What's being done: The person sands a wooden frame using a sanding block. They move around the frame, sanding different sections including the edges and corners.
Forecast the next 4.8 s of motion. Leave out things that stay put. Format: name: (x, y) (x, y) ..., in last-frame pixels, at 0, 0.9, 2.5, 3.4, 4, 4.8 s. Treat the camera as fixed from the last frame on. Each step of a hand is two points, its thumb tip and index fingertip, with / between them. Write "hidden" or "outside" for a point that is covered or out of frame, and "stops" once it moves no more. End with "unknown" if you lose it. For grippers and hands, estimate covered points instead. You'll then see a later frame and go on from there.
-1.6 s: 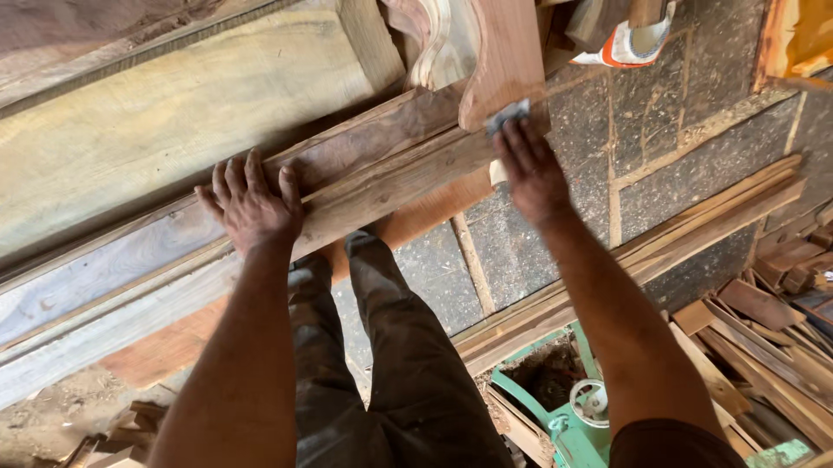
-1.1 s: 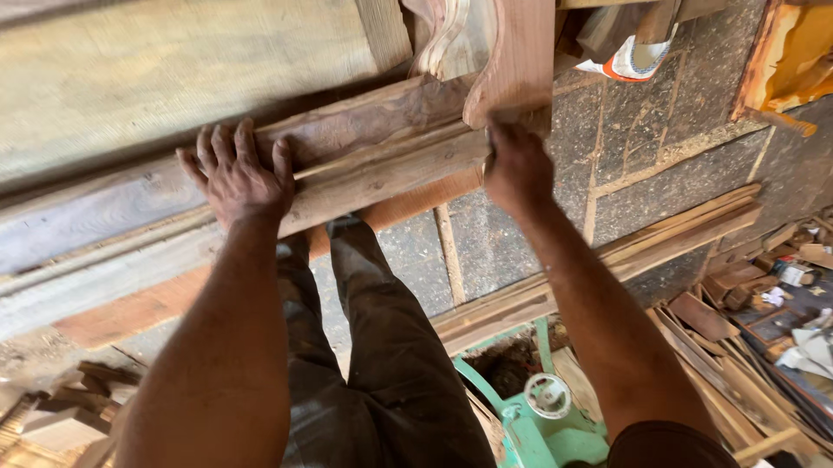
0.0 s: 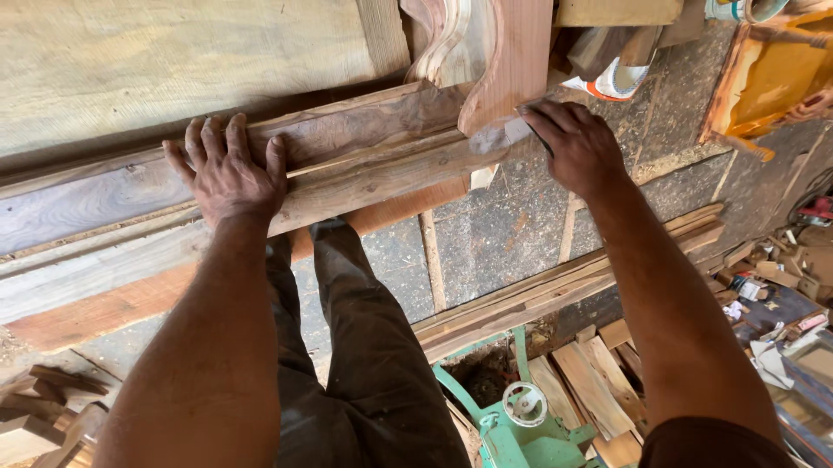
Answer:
flat metal putty scraper: (539, 134) (551, 143) outside outside outside outside
right hand: (556, 149)/(531, 120) (561, 163)/(543, 131) outside outside outside outside

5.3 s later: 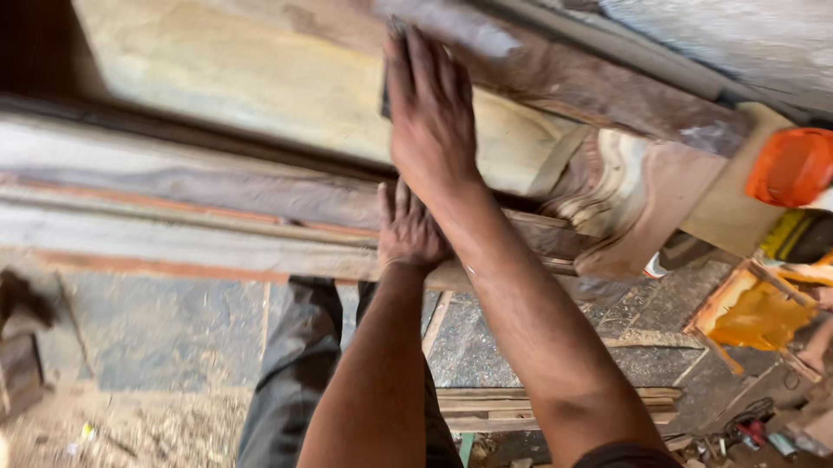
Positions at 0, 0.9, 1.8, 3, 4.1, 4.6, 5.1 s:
flat metal putty scraper: (401, 72) (542, 96) (483, 125) (503, 166) (363, 248) (302, 55) (369, 28)
right hand: (415, 95)/(410, 41) (539, 125)/(532, 72) (504, 135)/(507, 84) (538, 171)/(531, 143) (388, 264)/(404, 195) (322, 65)/(303, 5) (354, 51)/(371, 17)

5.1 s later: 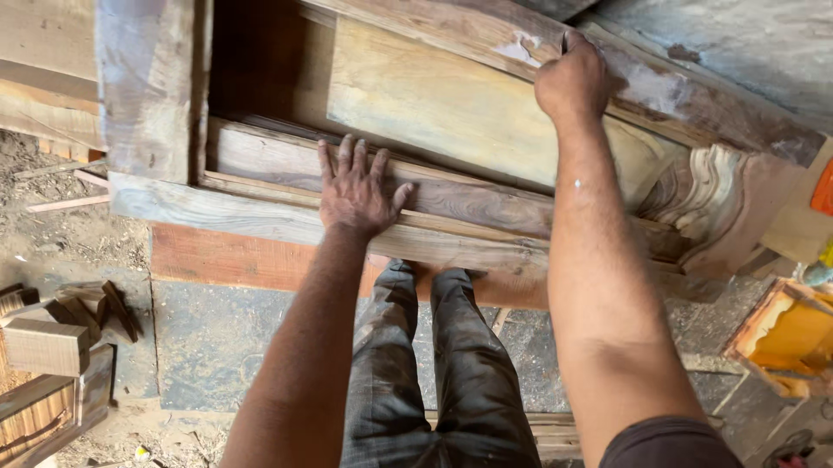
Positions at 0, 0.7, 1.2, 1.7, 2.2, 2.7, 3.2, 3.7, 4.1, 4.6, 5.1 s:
flat metal putty scraper: (566, 45) (451, 38) (480, 48) (523, 31) outside outside (115, 1) (166, 18) outside outside (115, 38)
left hand: (413, 186)/(384, 147) (405, 185)/(379, 146) (404, 185)/(379, 148) (402, 188)/(382, 147) (395, 177)/(373, 139) (397, 170)/(375, 136) (392, 167)/(375, 131) stops
right hand: (550, 63)/(565, 38) (449, 57)/(443, 2) (485, 69)/(486, 18) (512, 35)/(523, 12) (277, 11)/outside outside (139, 6)/outside (178, 13)/outside outside outside (135, 48)/(96, 20)

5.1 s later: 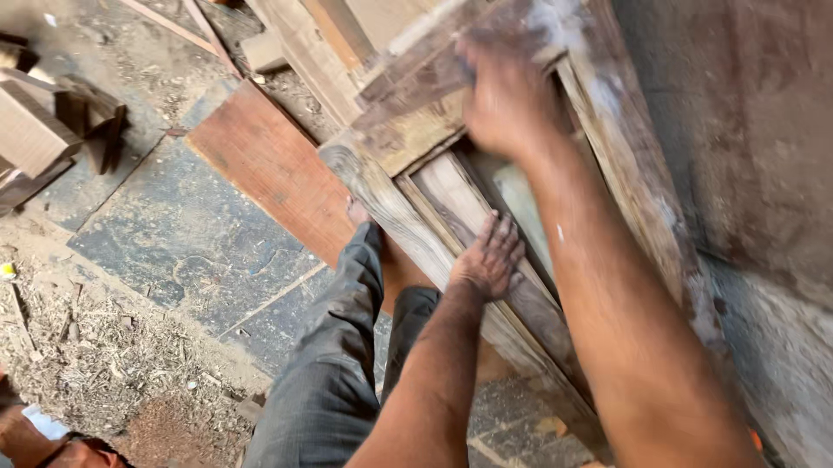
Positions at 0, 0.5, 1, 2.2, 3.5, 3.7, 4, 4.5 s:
flat metal putty scraper: (471, 65) (418, 105) (406, 138) (351, 161) (613, 386) (634, 382) (646, 347) (645, 334)
left hand: (521, 279)/(519, 242) (525, 272)/(528, 231) (529, 269)/(539, 245) (496, 267)/(515, 228) (497, 282)/(499, 243) (497, 282)/(501, 245) (503, 282)/(507, 246) (505, 282)/(508, 245)
right hand: (479, 87)/(472, 42) (413, 159)/(395, 137) (403, 176)/(384, 140) (365, 194)/(348, 155) (620, 411)/(626, 379) (635, 396)/(645, 384) (643, 345)/(644, 350) (643, 324)/(644, 329)

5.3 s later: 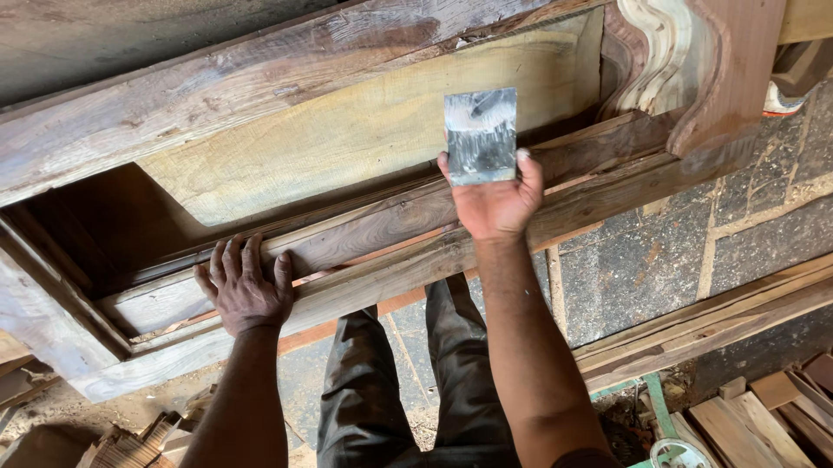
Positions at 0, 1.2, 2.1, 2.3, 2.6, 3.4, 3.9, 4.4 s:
flat metal putty scraper: (480, 135) (606, 216) (591, 271) (645, 230) (617, 209) (703, 231) (626, 232) (717, 201)
left hand: (286, 254)/(256, 234) (286, 259)/(256, 249) (288, 266)/(258, 252) (289, 269)/(260, 257) (285, 270)/(257, 259) (287, 263)/(260, 255) (295, 267)/(260, 257) (292, 268)/(268, 257)
right hand: (523, 151)/(496, 125) (588, 246)/(612, 224) (591, 292)/(595, 273) (619, 244)/(649, 227) (594, 227)/(624, 200) (696, 246)/(691, 236) (636, 242)/(636, 234) (707, 213)/(710, 187)

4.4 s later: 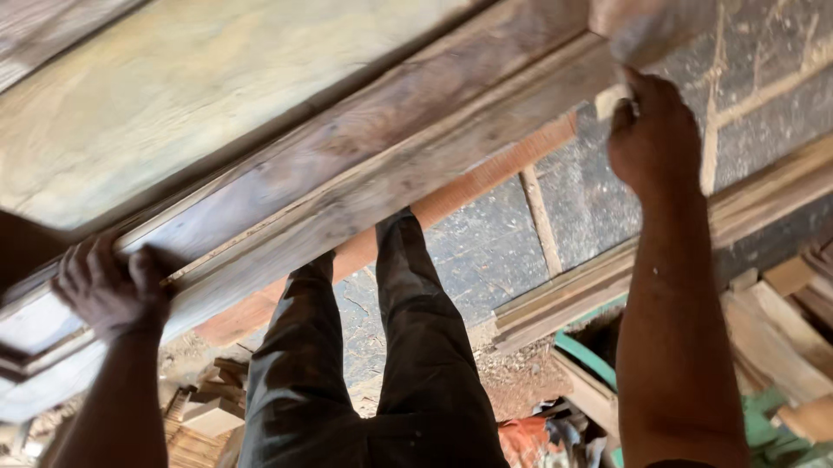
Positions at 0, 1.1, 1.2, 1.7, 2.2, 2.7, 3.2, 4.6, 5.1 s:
flat metal putty scraper: (629, 88) (330, 27) (312, 12) outside outside outside (201, 5) outside outside
right hand: (618, 107)/(619, 70) (364, 29)/outside (346, 11)/outside outside (238, 1)/outside (267, 13)/outside outside outside (301, 41)/outside

